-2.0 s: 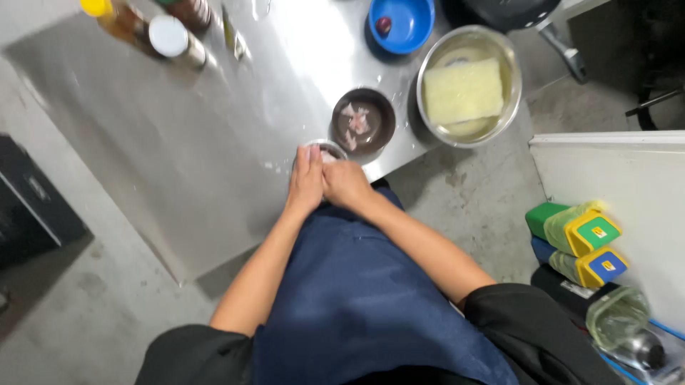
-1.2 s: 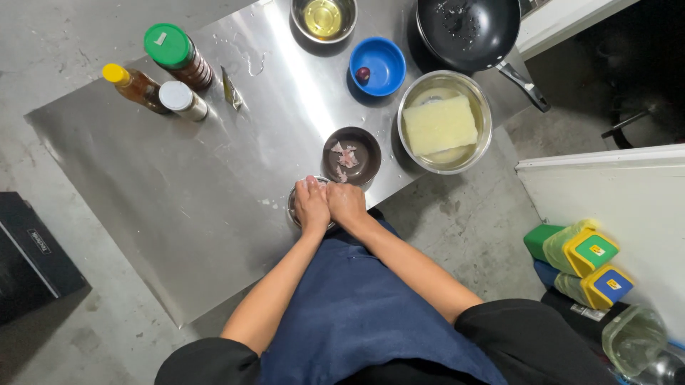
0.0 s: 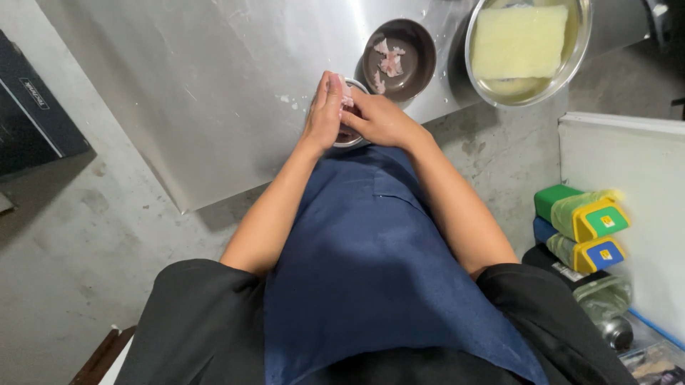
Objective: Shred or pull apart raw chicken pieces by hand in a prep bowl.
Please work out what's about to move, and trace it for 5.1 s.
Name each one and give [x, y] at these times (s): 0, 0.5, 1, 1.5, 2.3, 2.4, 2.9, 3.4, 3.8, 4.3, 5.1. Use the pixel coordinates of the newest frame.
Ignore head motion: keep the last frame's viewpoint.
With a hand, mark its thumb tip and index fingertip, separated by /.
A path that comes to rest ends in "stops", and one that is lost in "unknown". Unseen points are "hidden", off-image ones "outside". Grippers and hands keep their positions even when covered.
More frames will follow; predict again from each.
raw chicken wing: [344, 94] [327, 132] [329, 105] [349, 87] [356, 87] [357, 87] [359, 92] [354, 98] [356, 97] [342, 76] [361, 100]
left hand: [331, 79]/[345, 90] [304, 85]/[325, 108] [309, 69]/[331, 86] [347, 81]/[352, 71] [347, 97]/[339, 99] [348, 100]/[340, 101] [349, 99]/[341, 102] [345, 107]/[342, 107] [345, 106]/[343, 96] [337, 81]/[349, 84] [356, 106]/[369, 107]
right hand: [344, 118]/[342, 104] [330, 129]/[335, 143] [406, 61]/[408, 43] [353, 86]/[355, 88] [353, 87]/[353, 96] [355, 86]/[354, 97] [358, 97]/[364, 95] [354, 93]/[348, 112] [360, 95]/[359, 112] [435, 51]/[423, 55] [375, 110]/[363, 72]

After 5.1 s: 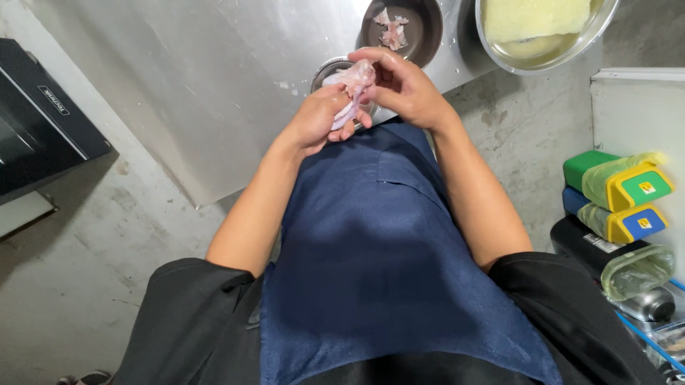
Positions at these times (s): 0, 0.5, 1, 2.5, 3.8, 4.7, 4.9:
raw chicken wing: [354, 88] [351, 75] [355, 82] [348, 96] [360, 84] [357, 63] [360, 61]
left hand: [350, 95]/[365, 95] [348, 86]/[351, 84] [349, 88]/[353, 102] [337, 87]/[339, 124] [357, 71]/[355, 104] [355, 88]/[374, 71] [355, 85]/[366, 89]
right hand: [368, 99]/[352, 59] [356, 85]/[348, 64] [364, 86]/[367, 84] [357, 93]/[367, 105] [382, 69]/[368, 50] [383, 50]/[386, 17] [363, 68]/[363, 58]

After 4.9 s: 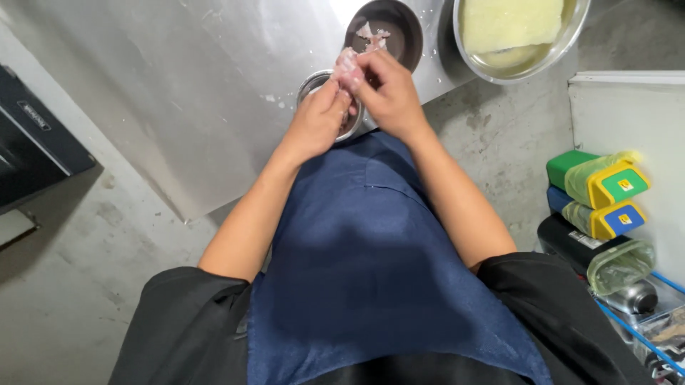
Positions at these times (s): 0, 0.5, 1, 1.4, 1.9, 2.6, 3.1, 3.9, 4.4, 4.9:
raw chicken wing: [347, 73] [347, 79] [346, 76] [358, 72] [356, 72] [355, 84] [351, 90] [358, 90] [366, 90] [365, 102]
left hand: [343, 95]/[354, 99] [342, 104]/[337, 69] [343, 100]/[331, 92] [339, 95]/[339, 85] [341, 97]/[338, 85] [344, 101]/[344, 79] [345, 96]/[352, 106] [349, 99]/[363, 106] [362, 115]/[360, 98] [360, 119]/[360, 140]
right hand: [350, 79]/[349, 70] [350, 84]/[357, 87] [345, 80]/[354, 79] [355, 81]/[359, 95] [354, 76]/[347, 84] [361, 85]/[349, 86] [352, 92]/[342, 92] [359, 99]/[351, 88] [369, 95]/[361, 100] [376, 115]/[362, 107]

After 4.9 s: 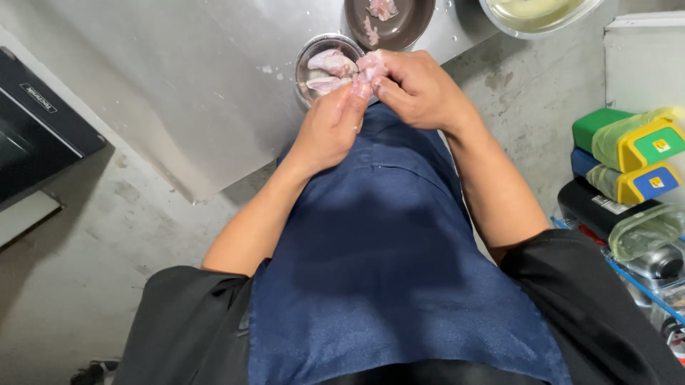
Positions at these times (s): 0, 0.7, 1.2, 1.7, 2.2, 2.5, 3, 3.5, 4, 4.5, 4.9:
raw chicken wing: [367, 73] [361, 69] [360, 69] [370, 73] [368, 77] [365, 74] [347, 52] [357, 51] [353, 66] [359, 57] [357, 67]
left hand: [361, 94]/[363, 117] [355, 91]/[351, 111] [350, 81]/[348, 81] [357, 77]/[354, 72] [355, 86]/[351, 84] [357, 79]/[349, 81] [332, 66]/[335, 65] [340, 65]/[348, 68] [346, 70]/[352, 75] [344, 68]/[351, 70] [339, 71]/[337, 85]
right hand: [380, 87]/[364, 79] [423, 22]/[421, 36] [384, 29]/[373, 12] [382, 62]/[369, 59] [376, 77]/[376, 74] [378, 70]/[381, 72] [440, 0]/outside [384, 40]/[373, 21] [379, 58]/[380, 49] [400, 44]/[388, 27] [376, 71]/[387, 72]

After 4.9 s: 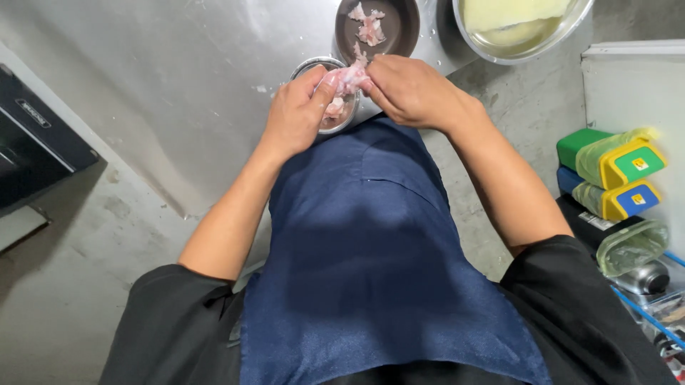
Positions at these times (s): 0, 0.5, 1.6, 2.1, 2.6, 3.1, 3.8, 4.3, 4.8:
raw chicken wing: [348, 79] [342, 82] [348, 51] [344, 66] [342, 63] [344, 69] [313, 75] [340, 56] [343, 50]
left hand: [330, 83]/[329, 97] [327, 96]/[334, 105] [342, 72]/[348, 80] [333, 83]/[335, 91] [332, 81]/[336, 81] [336, 89]/[332, 100] [302, 76]/[327, 81] [339, 77]/[333, 40] [347, 54]/[344, 44]
right hand: [365, 83]/[376, 84] [467, 5]/outside [359, 56]/[357, 70] [341, 81]/[339, 54] [350, 70]/[352, 82] [350, 76]/[360, 82] [387, 18]/[389, 6] [346, 68]/[346, 57] [346, 74]/[350, 69]

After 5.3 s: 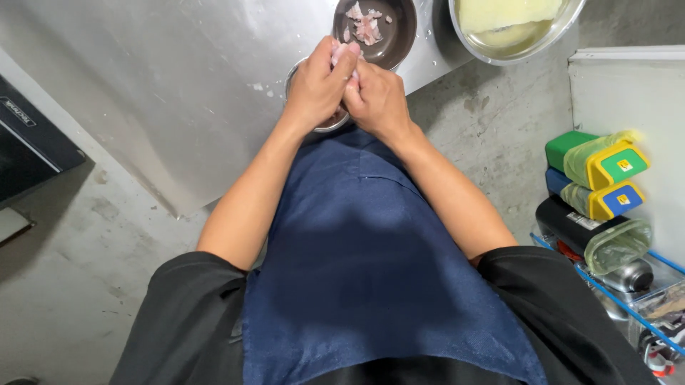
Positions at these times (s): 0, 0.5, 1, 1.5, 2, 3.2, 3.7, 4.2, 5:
raw chicken wing: [346, 59] [343, 81] [346, 52] [354, 53] [335, 78] [346, 59] [340, 91] [346, 125] [321, 89]
left hand: [352, 53]/[346, 65] [324, 43]/[333, 56] [328, 37]/[344, 42] [346, 41]/[352, 53] [310, 33]/[332, 34] [338, 50]/[344, 61] [342, 91]/[332, 100] [339, 132]/[323, 149] [307, 93]/[296, 96]
right hand: [351, 82]/[350, 75] [386, 51]/[378, 62] [342, 72]/[355, 63] [356, 63]/[345, 53] [386, 29]/[378, 21] [343, 78]/[336, 74] [345, 105]/[351, 110] [380, 99]/[391, 97] [333, 91]/[332, 103]

